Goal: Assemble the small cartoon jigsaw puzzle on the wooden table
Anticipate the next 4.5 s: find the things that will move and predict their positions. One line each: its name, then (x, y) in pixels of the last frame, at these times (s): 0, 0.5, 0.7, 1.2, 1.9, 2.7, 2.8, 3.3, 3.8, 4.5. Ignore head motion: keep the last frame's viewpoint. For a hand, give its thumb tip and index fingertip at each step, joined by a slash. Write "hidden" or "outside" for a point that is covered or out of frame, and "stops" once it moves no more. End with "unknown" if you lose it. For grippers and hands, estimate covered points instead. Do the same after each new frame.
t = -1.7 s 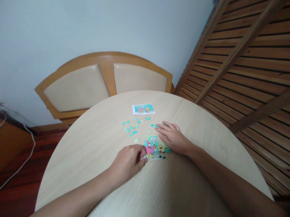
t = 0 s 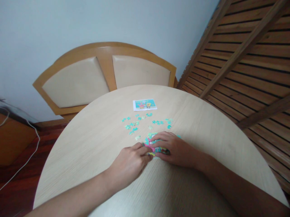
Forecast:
turquoise puzzle piece: (158, 122) (158, 122) (158, 122) (158, 122) (158, 121) (157, 122) (157, 122) (170, 133) (170, 144) (168, 141)
left hand: (149, 159)/(150, 161) (141, 149)/(147, 145) (143, 155)/(150, 148) (142, 157)/(150, 151) (141, 157)/(150, 151) (141, 158)/(150, 151) (141, 158)/(151, 151) (160, 182)/(170, 159) (161, 190)/(173, 163) (162, 191)/(173, 163)
right hand: (156, 153)/(151, 149) (157, 153)/(150, 148) (157, 154)/(150, 149) (159, 139)/(157, 141) (158, 123)/(159, 121) (157, 124)/(158, 122) (157, 125)/(158, 122) (169, 135)/(169, 136) (172, 140)/(168, 145) (171, 141)/(167, 142)

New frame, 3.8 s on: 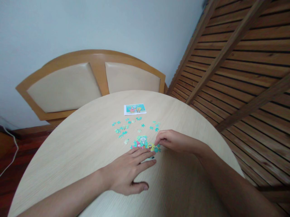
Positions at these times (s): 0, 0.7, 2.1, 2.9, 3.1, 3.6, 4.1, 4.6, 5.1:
pale green puzzle piece: (134, 121) (134, 121) (134, 121) (134, 121) (134, 120) (134, 120) (134, 121) (133, 135) (133, 151)
left hand: (147, 190)/(158, 163) (147, 191)/(158, 163) (149, 182)/(156, 162) (131, 135)/(133, 129) (132, 126)/(133, 122) (133, 122)/(133, 123) (133, 124)/(133, 124) (133, 135)/(134, 137) (132, 154)/(134, 157)
right hand: (159, 141)/(155, 146) (158, 142)/(154, 143) (160, 129)/(158, 121) (160, 129)/(155, 127) (160, 129)/(155, 128) (160, 129)/(155, 127) (160, 130)/(156, 127) (160, 130)/(156, 126) (143, 153)/(138, 150)

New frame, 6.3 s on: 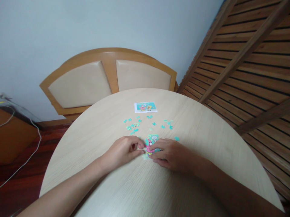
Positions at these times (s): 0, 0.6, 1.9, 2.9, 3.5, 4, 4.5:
small pale green puzzle piece: (150, 129) (150, 129) (150, 129) (149, 129) (149, 129) (142, 136) (142, 139)
left hand: (143, 152)/(144, 151) (145, 158)/(145, 156) (136, 134)/(136, 131) (145, 159)/(149, 149) (141, 153)/(141, 148) (143, 162)/(146, 150) (143, 166)/(145, 152)
right hand: (154, 159)/(151, 160) (154, 161)/(150, 160) (156, 130)/(155, 129) (153, 132)/(151, 129) (153, 132)/(150, 129) (146, 135)/(141, 138) (147, 140)/(143, 142)

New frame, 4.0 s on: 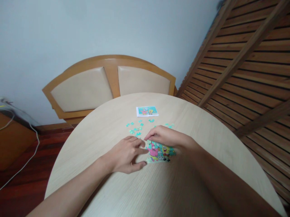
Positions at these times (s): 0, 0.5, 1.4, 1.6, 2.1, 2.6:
small pale green puzzle piece: (145, 140) (145, 143) (145, 143) (145, 143) (145, 141) (172, 141)
left hand: (146, 165)/(149, 154) (147, 170)/(148, 155) (146, 170)/(148, 155) (146, 170)/(147, 155) (148, 167)/(147, 155) (152, 172)/(159, 159)
right hand: (149, 139)/(144, 142) (150, 143)/(146, 145) (151, 143)/(145, 145) (150, 143)/(145, 145) (151, 142)/(144, 142) (172, 141)/(170, 143)

